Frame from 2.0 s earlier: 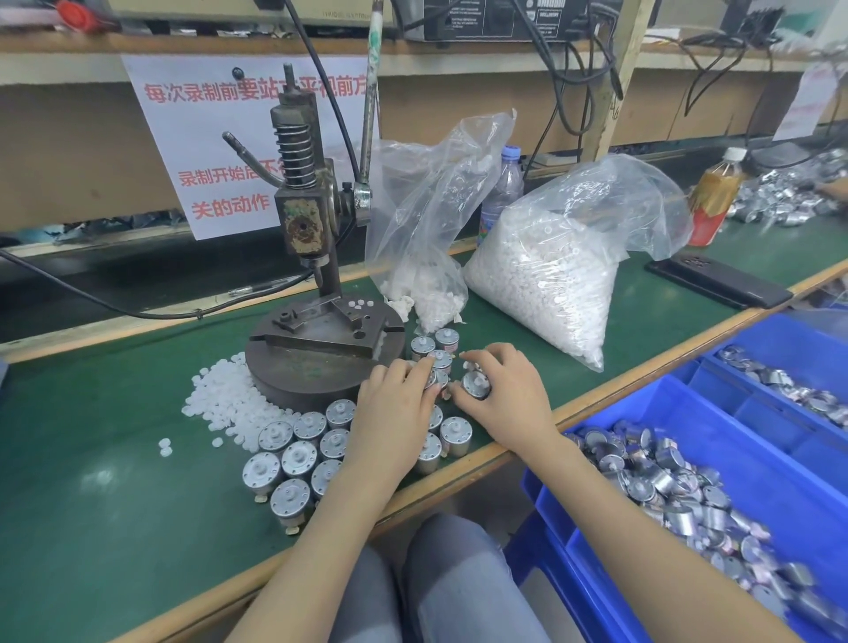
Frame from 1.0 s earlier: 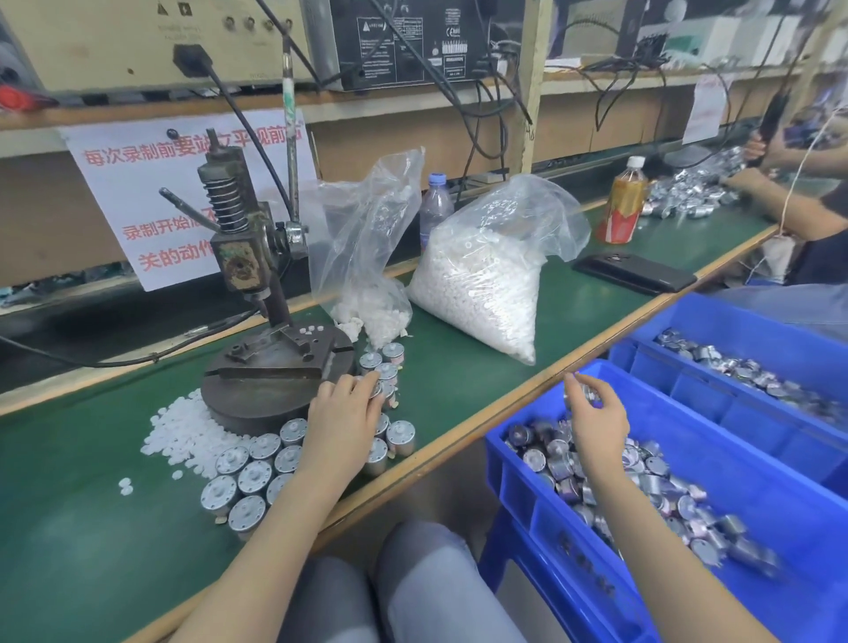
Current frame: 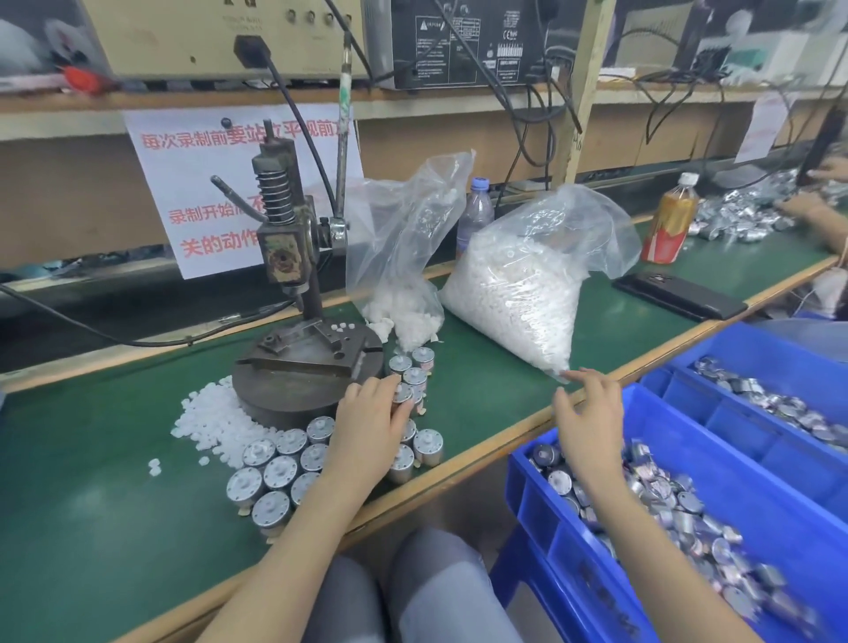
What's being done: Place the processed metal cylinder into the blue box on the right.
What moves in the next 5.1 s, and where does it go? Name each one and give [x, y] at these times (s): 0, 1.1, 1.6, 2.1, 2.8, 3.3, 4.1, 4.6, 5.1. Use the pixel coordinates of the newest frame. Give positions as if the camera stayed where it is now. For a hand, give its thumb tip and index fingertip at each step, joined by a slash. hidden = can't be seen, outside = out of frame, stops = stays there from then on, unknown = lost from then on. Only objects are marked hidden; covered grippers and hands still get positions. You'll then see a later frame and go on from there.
handful of metal cylinders: [413, 363] [405, 374] [413, 387] [431, 371] [577, 359] [659, 429] hidden hidden hidden
silver metal cylinder: [403, 394] [391, 390] [389, 389] [390, 389] [474, 395] [479, 404] [472, 390] hidden hidden
handful of metal cylinders: [417, 449] [417, 449] [417, 449] [417, 449] hidden hidden hidden [426, 444] [398, 449]
left hand: [408, 394]/[395, 372] [401, 386]/[390, 366] [401, 386]/[388, 366] [401, 387]/[392, 368] [483, 393]/[467, 384] [489, 404]/[473, 390] [485, 389]/[477, 383] [418, 382]/[415, 361] [357, 404]/[365, 400]
right hand: [563, 392]/[563, 372] [395, 400]/[382, 346] [393, 401]/[398, 366] [409, 377]/[421, 349] [554, 349]/[562, 339] [641, 413]/[654, 416] [611, 425]/[623, 405] [415, 456]/[429, 379] [367, 456]/[381, 392]

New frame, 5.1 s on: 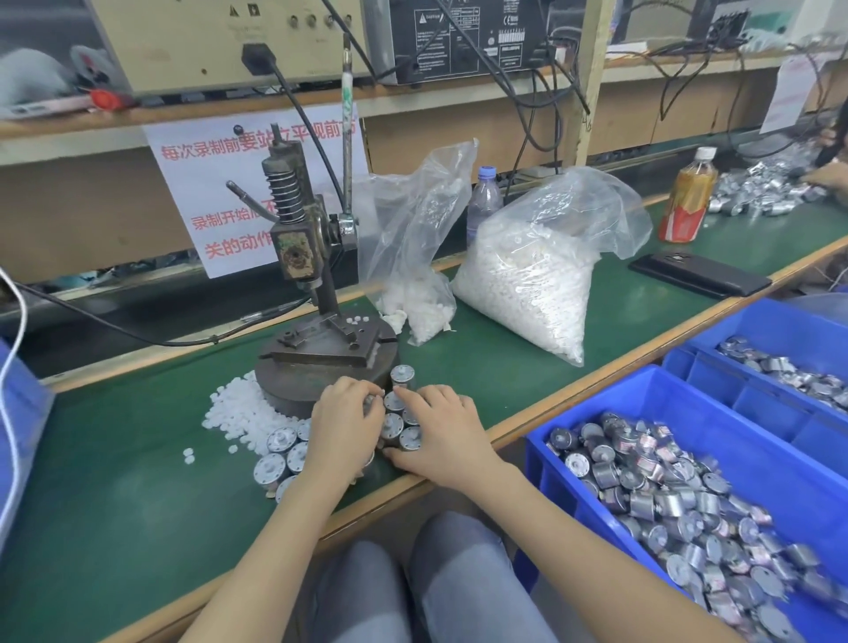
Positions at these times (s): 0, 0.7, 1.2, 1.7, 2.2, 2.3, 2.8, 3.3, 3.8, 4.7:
handful of metal cylinders: [413, 435] [418, 420] [427, 412] [428, 401] [442, 366] [451, 365] [463, 362] [513, 366] [669, 424] hidden
right hand: [385, 443]/[395, 382] [392, 432]/[410, 403] [403, 431]/[413, 385] [406, 416]/[413, 384] [411, 360]/[422, 353] [420, 346]/[429, 346] [444, 328]/[449, 342] [519, 313]/[509, 336] [650, 398]/[648, 412] [649, 419]/[682, 405]

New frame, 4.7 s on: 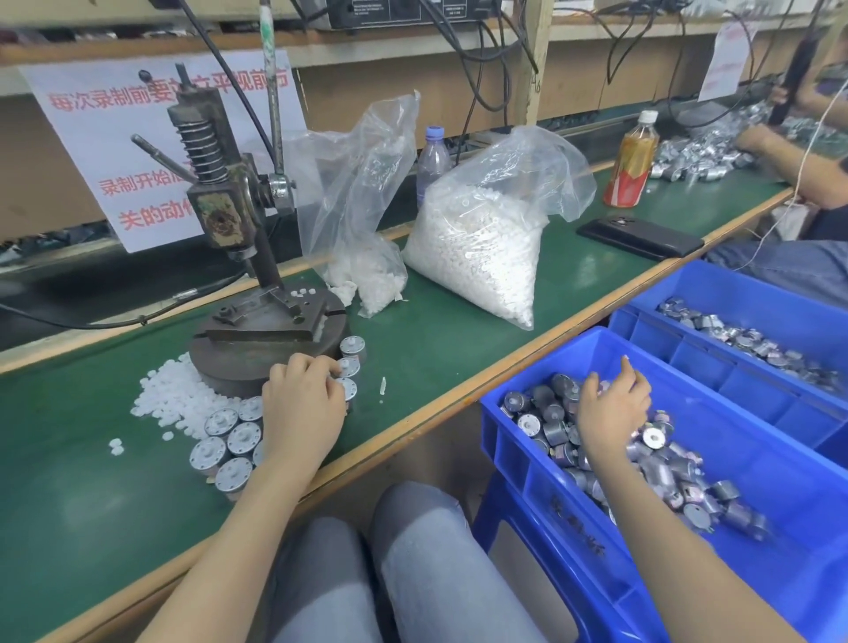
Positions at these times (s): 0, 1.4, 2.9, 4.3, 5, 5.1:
handful of metal cylinders: [347, 377] [332, 373] [355, 371] [374, 354] [417, 327] [451, 334]
handful of metal cylinders: [227, 449] [262, 430] [263, 430] [282, 424] stops
left hand: [324, 376]/[335, 369] [248, 408]/[251, 392] [242, 411]/[253, 399] [261, 405]/[269, 391] stops
right hand: [594, 376]/[623, 362] [305, 385]/[332, 324] [328, 380]/[359, 340] [351, 359]/[379, 347] [397, 304]/[413, 324] [439, 297]/[445, 321]

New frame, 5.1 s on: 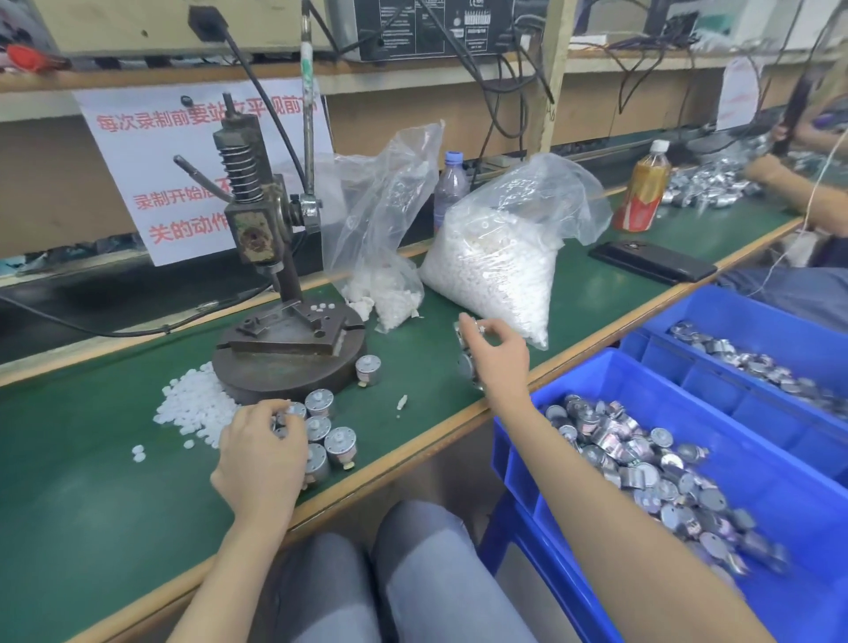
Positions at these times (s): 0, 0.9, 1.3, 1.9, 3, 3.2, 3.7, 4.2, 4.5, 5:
handful of metal cylinders: [470, 353] [553, 410] [563, 405] hidden hidden hidden hidden hidden hidden hidden
handful of metal cylinders: hidden hidden hidden hidden [329, 415] [342, 410] [359, 402] [356, 394] [367, 379] [367, 368]
handful of metal cylinders: [302, 435] [304, 437] [304, 437] [305, 436] [297, 444] [313, 438] [324, 431] [312, 424] [302, 420] [306, 419]
left hand: [283, 418]/[289, 405] [282, 419]/[288, 403] [282, 422]/[288, 404] [283, 420]/[288, 404] [342, 468]/[304, 389] [355, 457]/[313, 384] [349, 443]/[325, 388] [330, 434]/[301, 396] [312, 430]/[297, 397] [311, 431]/[301, 403]
right hand: [460, 315]/[464, 340] [541, 414]/[558, 406] [551, 408]/[569, 398] [552, 394]/[588, 367] [333, 420]/[323, 387] [344, 432]/[325, 385] [343, 421]/[341, 376] [342, 404]/[349, 372] [351, 383]/[366, 350] [356, 379]/[370, 357]

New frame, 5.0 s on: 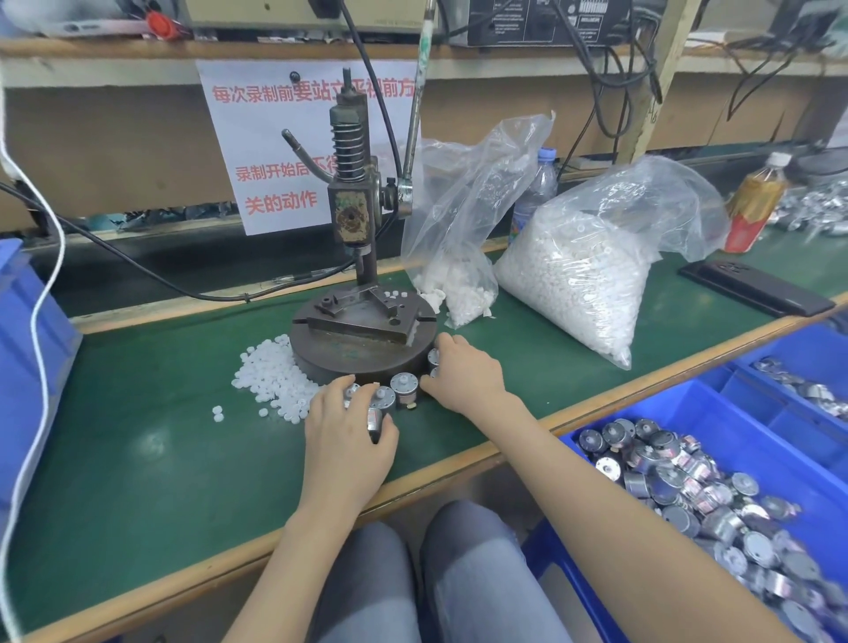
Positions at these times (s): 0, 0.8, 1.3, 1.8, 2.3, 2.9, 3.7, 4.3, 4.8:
handful of metal cylinders: [436, 362] [440, 378] [444, 373] [531, 354] [704, 460] hidden hidden hidden hidden
handful of metal cylinders: [375, 404] [376, 405] [376, 405] [385, 399] [407, 397] [409, 400] [388, 409] [397, 405] [431, 386]
left hand: [379, 417]/[371, 388] [382, 423]/[371, 395] [381, 424]/[370, 396] [393, 409]/[384, 383] [429, 406]/[410, 386] [425, 407]/[414, 389] [354, 382]/[376, 380] [389, 402]/[387, 376] [443, 412]/[416, 359]
right hand: [424, 371]/[439, 351] [423, 384]/[421, 354] [425, 380]/[421, 373] [518, 319]/[511, 314] [694, 436]/[686, 439] [643, 411]/[662, 387] [366, 437]/[392, 369] [388, 434]/[407, 397] [427, 398]/[427, 353]

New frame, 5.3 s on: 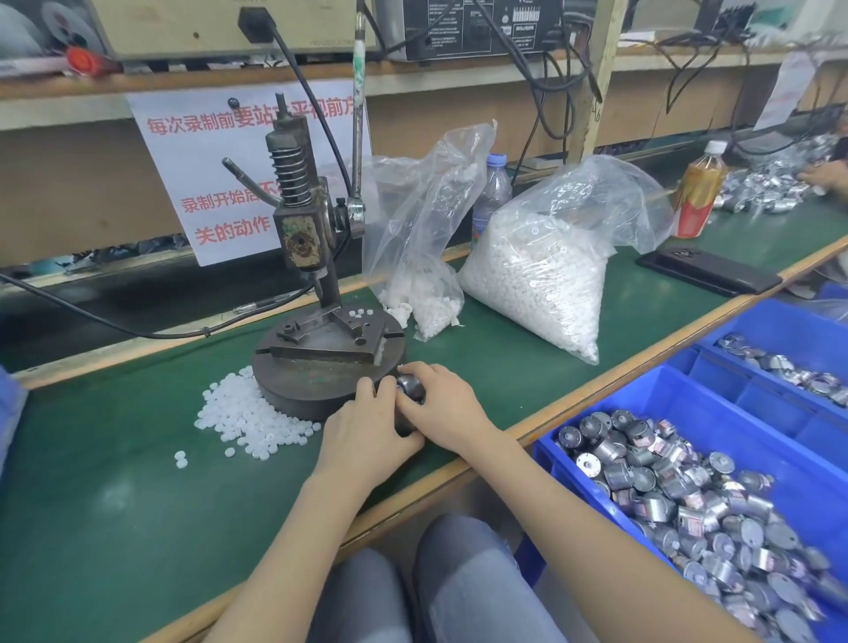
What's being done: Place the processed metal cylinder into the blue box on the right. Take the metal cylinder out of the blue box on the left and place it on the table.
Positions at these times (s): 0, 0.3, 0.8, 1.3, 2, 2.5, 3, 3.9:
handful of metal cylinders: [405, 395] [410, 396] [424, 384] [667, 393] [708, 448] hidden hidden hidden
left hand: [422, 422]/[395, 380] [424, 423]/[398, 383] [427, 404]/[405, 380] [680, 417]/[657, 384] [705, 438]/[699, 417] [417, 354]/[438, 348] [45, 376]/[69, 376] outside
right hand: [394, 387]/[396, 365] [398, 381]/[403, 378] [422, 361]/[420, 359] [675, 374]/[665, 370] [729, 455]/[730, 453] [424, 338]/[409, 328] [199, 443]/[202, 442] [145, 424]/[129, 427]

